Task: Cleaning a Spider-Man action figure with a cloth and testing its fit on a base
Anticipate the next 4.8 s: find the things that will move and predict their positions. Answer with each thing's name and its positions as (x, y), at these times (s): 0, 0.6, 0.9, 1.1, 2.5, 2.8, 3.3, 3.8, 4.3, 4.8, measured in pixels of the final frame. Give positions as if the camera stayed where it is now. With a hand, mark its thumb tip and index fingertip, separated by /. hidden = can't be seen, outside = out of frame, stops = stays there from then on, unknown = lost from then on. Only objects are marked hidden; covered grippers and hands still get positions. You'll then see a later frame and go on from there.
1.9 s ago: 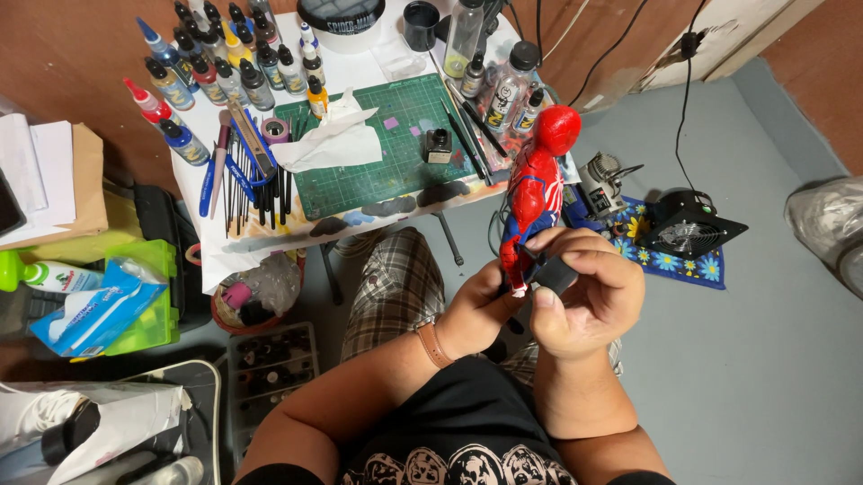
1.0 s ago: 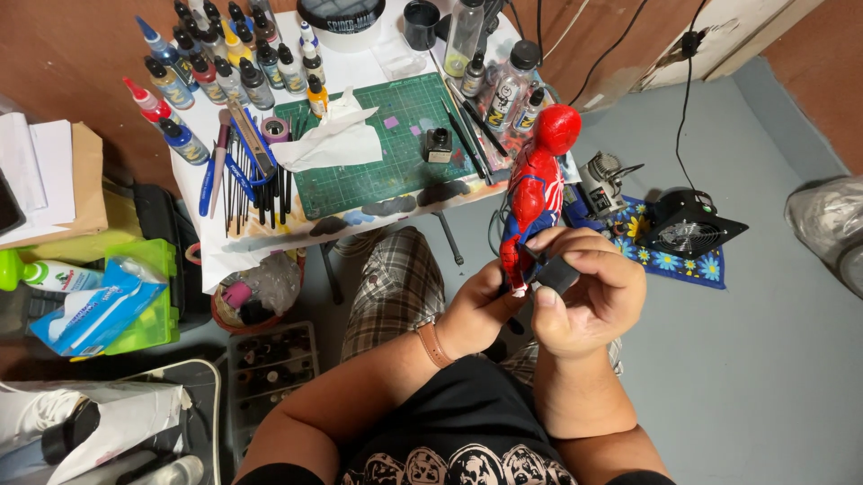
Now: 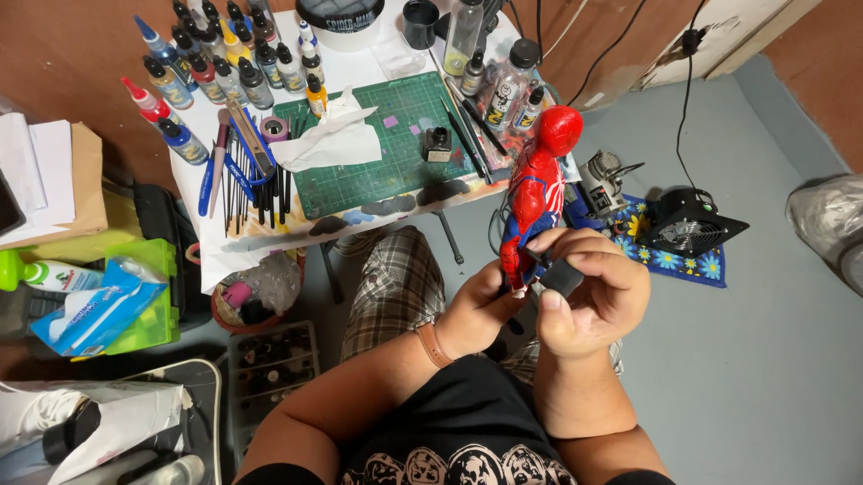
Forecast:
red and blue Spider-Man action figure: (531, 217) (531, 215) (531, 215) (530, 216) (532, 216) (532, 216) (532, 215) (520, 211) (504, 202) (515, 207)
black bottle cap with applicator brush: (561, 278) (558, 275) (558, 275) (557, 276) (559, 275) (559, 276) (558, 275) (592, 270) (583, 274) (593, 267)
left hand: (526, 288)/(528, 280) (527, 289)/(530, 274) (527, 290)/(529, 277) (526, 290)/(528, 279) (526, 290)/(528, 277) (527, 290)/(530, 277) (527, 289)/(531, 276) (523, 286)/(527, 278) (500, 282)/(518, 273) (510, 288)/(524, 282)
right hand: (538, 295)/(571, 264) (536, 292)/(569, 261) (537, 291)/(568, 261) (537, 292)/(568, 262) (537, 291)/(569, 261) (539, 294)/(569, 262) (540, 293)/(568, 262) (587, 292)/(602, 255) (574, 296)/(591, 260) (587, 284)/(597, 250)

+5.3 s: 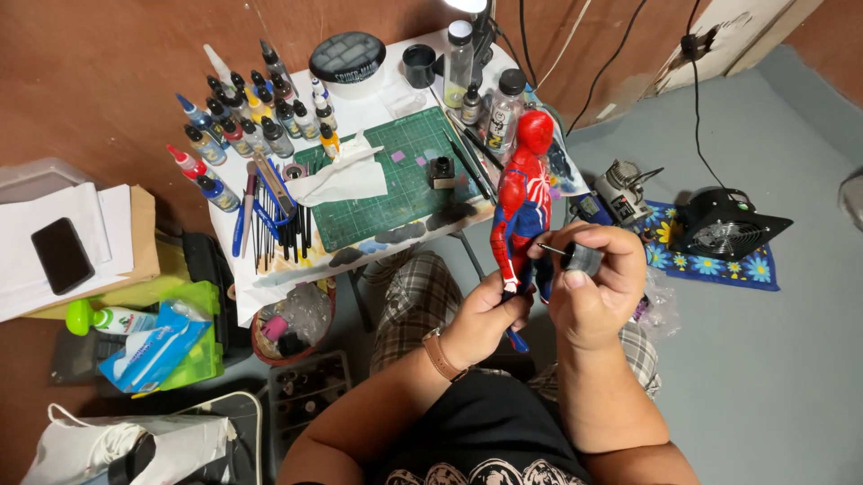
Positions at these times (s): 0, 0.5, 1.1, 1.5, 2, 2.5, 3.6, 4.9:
red and blue Spider-Man action figure: (523, 221) (537, 221) (539, 220) (531, 232) (519, 244) (516, 260) stops
black bottle cap with applicator brush: (581, 259) (567, 267) (575, 267) (607, 277) (622, 311) (615, 317) (573, 327) (570, 327)
left hand: (528, 300)/(531, 289) (529, 304)/(528, 303) (529, 299)/(532, 293) (524, 296)/(520, 281) (475, 306)/(464, 281) (457, 318)/(453, 292) (451, 321)/(449, 294) (450, 322)/(449, 294)
right hand: (567, 271)/(583, 243) (548, 273)/(573, 249) (555, 275)/(579, 248) (589, 289)/(608, 259) (601, 332)/(619, 295) (594, 336)/(610, 299) (553, 334)/(569, 311) (549, 332)/(566, 312)

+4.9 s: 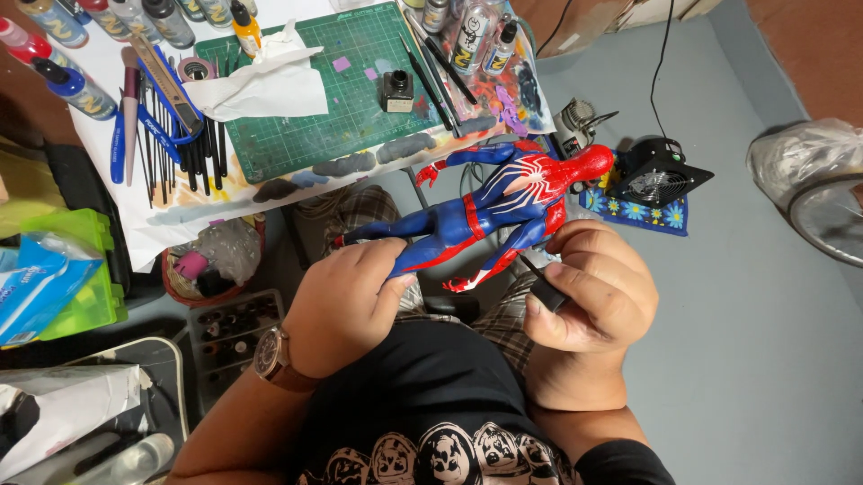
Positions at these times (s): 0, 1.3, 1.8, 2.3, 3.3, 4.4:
right hand: (523, 297)/(543, 274) (531, 306)/(553, 278) (530, 308)/(554, 282) (530, 310)/(553, 284) (526, 309)/(550, 282) (537, 313)/(560, 288)

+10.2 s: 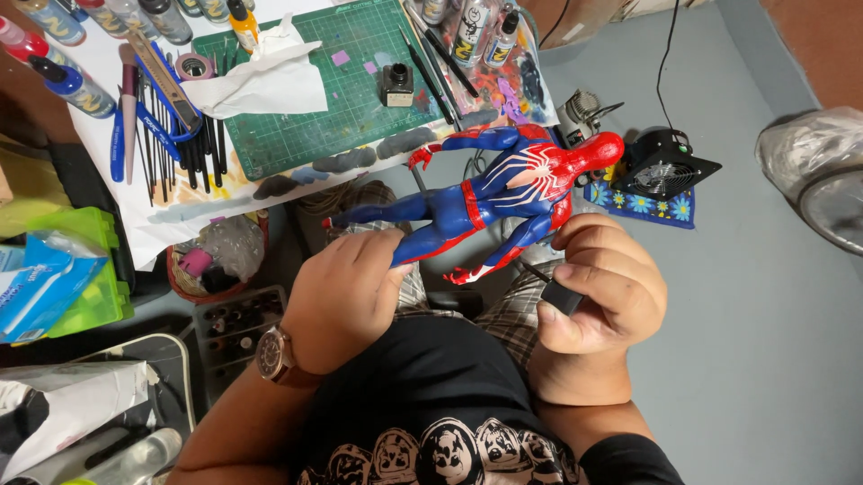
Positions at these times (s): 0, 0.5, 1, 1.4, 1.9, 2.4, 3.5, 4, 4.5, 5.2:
red and blue Spider-Man action figure: (481, 201) (481, 198) (480, 199) (480, 199) (481, 199) (479, 199) (463, 189) (275, 160) (221, 124) (296, 108)
black bottle cap with applicator brush: (561, 295) (557, 293) (556, 294) (554, 293) (554, 294) (551, 292) (633, 271) (483, 90) (417, 55) (423, 54)
left hand: (409, 263)/(400, 233) (405, 259)/(394, 231) (403, 261)/(394, 231) (406, 260)/(397, 230) (405, 260)/(394, 232) (404, 261)/(394, 231) (417, 273)/(421, 262) (319, 251)/(341, 232) (285, 224)/(297, 211) (318, 207)/(340, 204)
right hand: (538, 310)/(557, 276) (531, 306)/(553, 271) (530, 307)/(553, 274) (529, 305)/(552, 272) (529, 306)/(552, 273) (527, 305)/(550, 272) (626, 290)/(639, 250) (473, 96)/(478, 65) (407, 68)/(403, 36) (415, 70)/(412, 37)

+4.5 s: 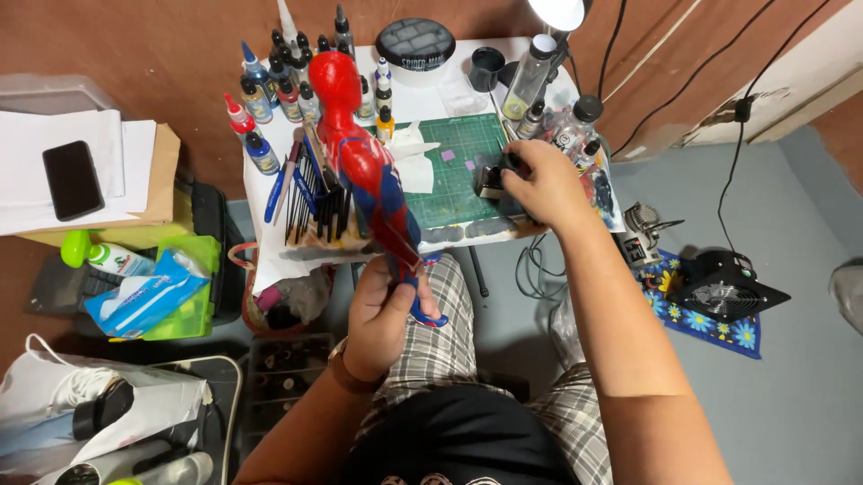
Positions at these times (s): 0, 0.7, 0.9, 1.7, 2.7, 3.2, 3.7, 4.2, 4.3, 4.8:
red and blue Spider-Man action figure: (382, 202) (427, 196) (436, 203) (494, 235) (495, 240) stops
black bottle cap with applicator brush: (514, 166) (520, 166) (568, 168) (593, 330) (574, 332) stops
left hand: (407, 282)/(417, 273) (425, 272)/(443, 274) (434, 280)/(450, 279) (489, 311)/(503, 307) stops
right hand: (504, 174)/(505, 151) (511, 176)/(513, 152) (557, 178)/(567, 151) (576, 340)/(609, 316) (550, 338)/(586, 320) (540, 332)/(579, 316) stops

